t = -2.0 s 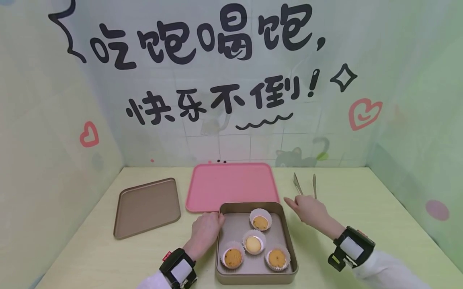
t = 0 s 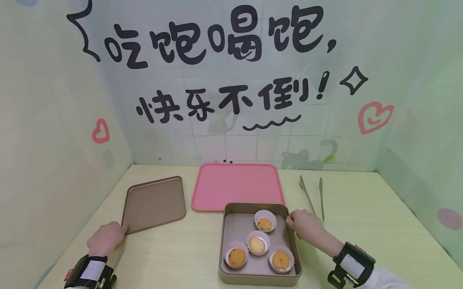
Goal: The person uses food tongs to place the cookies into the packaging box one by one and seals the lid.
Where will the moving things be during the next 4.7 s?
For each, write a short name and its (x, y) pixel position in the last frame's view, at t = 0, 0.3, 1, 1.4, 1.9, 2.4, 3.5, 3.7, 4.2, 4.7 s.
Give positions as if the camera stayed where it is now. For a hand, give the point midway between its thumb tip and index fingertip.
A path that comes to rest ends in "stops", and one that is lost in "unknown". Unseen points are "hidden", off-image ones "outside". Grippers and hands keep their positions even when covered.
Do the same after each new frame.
square bronze metal tin lid: (154, 205) (154, 204) (163, 184) (219, 176) (251, 180) (257, 186) (259, 167) (256, 174) (256, 186) (258, 216)
left hand: (125, 225) (123, 227) (133, 210) (182, 200) (210, 201) (218, 205) (223, 168) (220, 165) (224, 183) (222, 208)
right hand: (287, 221) (287, 221) (287, 221) (286, 220) (285, 214) (280, 185) (285, 175) (285, 172) (279, 182) (278, 203)

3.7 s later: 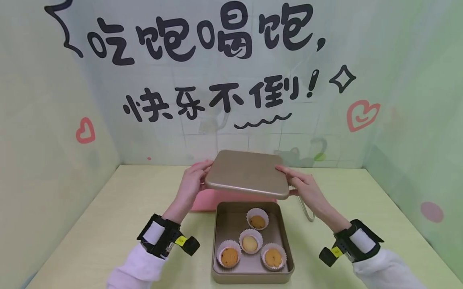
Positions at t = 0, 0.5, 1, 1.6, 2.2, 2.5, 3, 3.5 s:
square bronze metal tin lid: (247, 173) (248, 185) (250, 216) (252, 233) stops
left hand: (211, 165) (216, 182) (214, 209) (216, 225) stops
right hand: (277, 171) (271, 181) (270, 201) (270, 217) (269, 220) stops

